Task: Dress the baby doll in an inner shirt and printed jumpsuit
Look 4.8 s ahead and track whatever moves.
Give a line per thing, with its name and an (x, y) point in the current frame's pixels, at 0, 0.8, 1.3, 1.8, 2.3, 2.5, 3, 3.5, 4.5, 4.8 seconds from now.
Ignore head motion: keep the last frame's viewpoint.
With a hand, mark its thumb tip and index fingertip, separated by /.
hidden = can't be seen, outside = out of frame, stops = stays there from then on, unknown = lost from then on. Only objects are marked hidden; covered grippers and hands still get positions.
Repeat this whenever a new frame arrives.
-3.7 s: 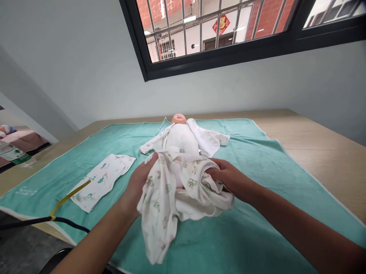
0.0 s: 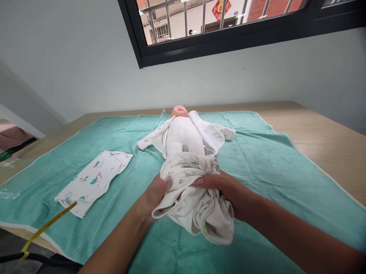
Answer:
white printed baby pants: (193, 194) (184, 226) (188, 222) (196, 226) (196, 209) (197, 206) (196, 195) (198, 193) (206, 200) (208, 203)

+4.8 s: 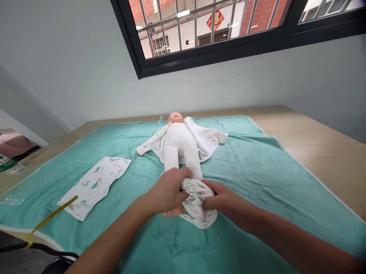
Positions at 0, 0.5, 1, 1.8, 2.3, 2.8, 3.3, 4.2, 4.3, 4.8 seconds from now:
left hand: (184, 191)/(190, 185) (194, 201)/(198, 190) (187, 203)/(197, 192) (190, 190)/(196, 185) (191, 195)/(196, 185) (194, 192)/(195, 187) (187, 215)/(197, 195) (186, 212)/(204, 191) (185, 211)/(204, 193) (184, 209)/(204, 195)
right hand: (204, 208)/(191, 197) (200, 199)/(196, 197) (201, 213)/(199, 195) (197, 201)/(197, 195) (201, 199)/(195, 185) (192, 200)/(191, 188) (194, 205)/(196, 187) (192, 203)/(197, 183) stops

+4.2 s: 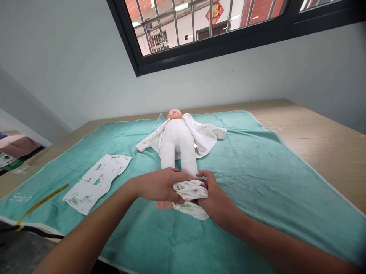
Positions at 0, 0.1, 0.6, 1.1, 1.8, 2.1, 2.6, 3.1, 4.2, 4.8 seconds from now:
white printed baby pants: (191, 196) (191, 197) (191, 197) (190, 197) (190, 194) (191, 193) (190, 185) (178, 185) (177, 189) (181, 168)
left hand: (183, 204)/(200, 184) (182, 203)/(201, 186) (181, 201)/(201, 188) (180, 200)/(200, 184) (189, 197)/(198, 185) (190, 196)/(198, 177) (188, 187)/(197, 178) (173, 166)/(180, 163) (159, 182)/(160, 182) (164, 155)/(166, 152)
right hand: (190, 196)/(195, 177) (189, 196)/(196, 177) (190, 197)/(197, 177) (186, 199)/(196, 177) (185, 200)/(194, 175) (184, 198)/(194, 174) (191, 189)/(192, 173) (199, 168)/(195, 176) (197, 187)/(194, 188) (195, 152)/(193, 152)

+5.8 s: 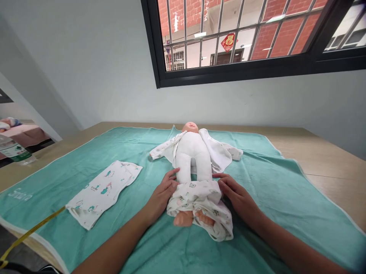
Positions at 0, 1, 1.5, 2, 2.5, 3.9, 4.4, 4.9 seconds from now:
white printed baby pants: (199, 202) (202, 198) (200, 197) (200, 193) (199, 196) (199, 187) stops
left hand: (177, 181)/(181, 191) (185, 174)/(187, 175) (190, 184)/(191, 181) (185, 173)/(185, 172) (180, 191)/(179, 189) (180, 173)/(180, 169) (176, 159)/(177, 157) (182, 162)/(180, 160)
right hand: (218, 181)/(215, 189) (216, 182)/(216, 185) (207, 172)/(204, 170) (210, 169)/(207, 168) (212, 189)/(208, 183) (212, 170)/(207, 164) (212, 158)/(209, 156) (207, 163)/(210, 162)

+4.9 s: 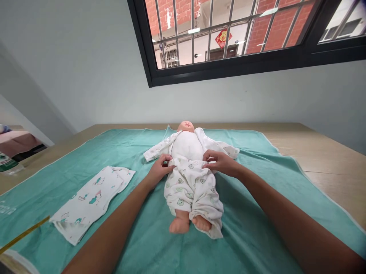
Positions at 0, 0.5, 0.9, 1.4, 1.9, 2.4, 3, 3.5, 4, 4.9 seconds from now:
white printed baby pants: (193, 190) (192, 182) (192, 182) (192, 184) (190, 176) (190, 181) (190, 181) (191, 178) (189, 175) (193, 173)
left hand: (176, 166)/(173, 163) (173, 150)/(170, 154) (175, 150)/(176, 150) (179, 156)/(177, 155) (176, 143)/(174, 146) (175, 147)/(174, 149) (172, 164)/(174, 159) unknown
right hand: (202, 166)/(205, 164) (201, 148)/(206, 151) (200, 148)/(203, 149) (194, 152)/(198, 150) (195, 141)/(201, 143) (200, 146)/(200, 147) (207, 158)/(208, 156) (207, 146)/(211, 148) (203, 145)/(205, 150) (207, 151)/(207, 149)

